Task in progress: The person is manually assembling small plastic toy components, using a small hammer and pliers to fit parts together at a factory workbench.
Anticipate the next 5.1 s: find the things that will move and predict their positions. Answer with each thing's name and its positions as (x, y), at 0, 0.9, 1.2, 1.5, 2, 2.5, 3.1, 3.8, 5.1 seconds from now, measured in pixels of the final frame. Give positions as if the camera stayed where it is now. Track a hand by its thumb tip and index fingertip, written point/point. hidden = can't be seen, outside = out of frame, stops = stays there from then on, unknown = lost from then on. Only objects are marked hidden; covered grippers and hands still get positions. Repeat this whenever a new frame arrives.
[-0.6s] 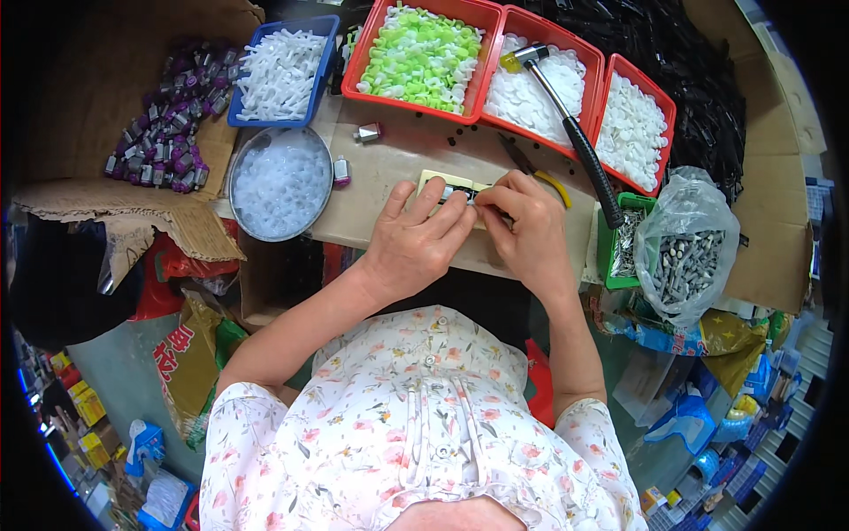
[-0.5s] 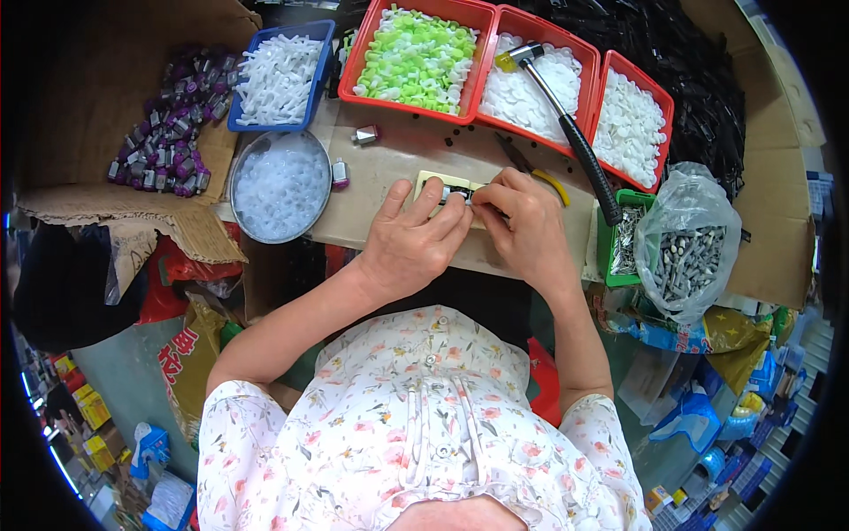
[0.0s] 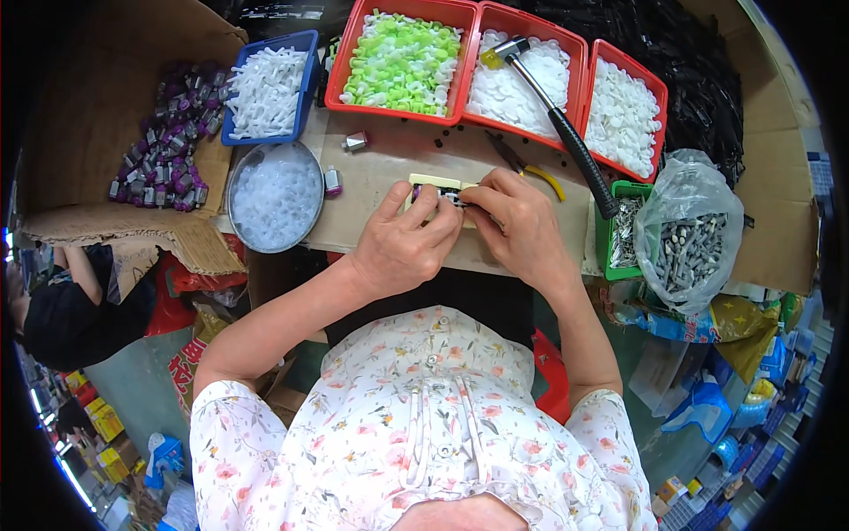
small white plastic gear: hidden hidden hidden hidden (638, 138) (585, 180) (574, 189) (535, 201) (463, 202)
thin metal axle pin: hidden hidden hidden hidden (629, 226) (604, 189) (582, 189) (540, 193) (464, 198)
left hand: (442, 236)/(448, 213) (518, 177)/(533, 164) (600, 140)/(606, 134) (608, 145)/(612, 140) (623, 145)/(618, 131) (558, 182)/(566, 181) (549, 191)/(556, 197) (509, 209)/(509, 193) (451, 234)/(457, 210)
right hand: (474, 212)/(469, 194) (632, 226)/(636, 217) (623, 235)/(626, 228) (623, 232)/(626, 228) (621, 227)/(625, 224) (585, 208)/(593, 194) (565, 208)/(575, 195) (530, 214)/(539, 204) (486, 215)/(484, 203)

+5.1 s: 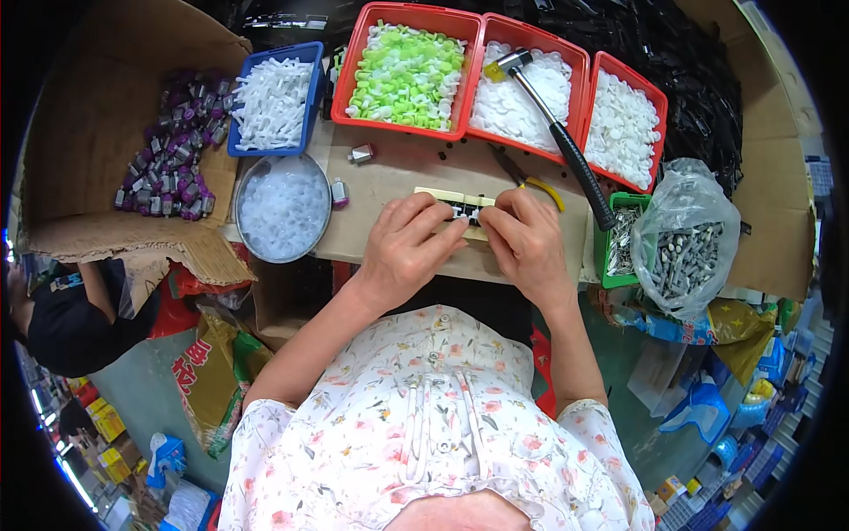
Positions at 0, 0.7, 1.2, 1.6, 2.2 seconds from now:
left hand: (454, 244)/(459, 221) (456, 243)/(465, 224) (454, 238)/(463, 224) (449, 238)/(457, 222) (322, 121)/(323, 105)
right hand: (488, 226)/(486, 215) (491, 227)/(481, 207) (488, 234)/(472, 211) (680, 230)/(688, 220) (707, 236)/(710, 237)

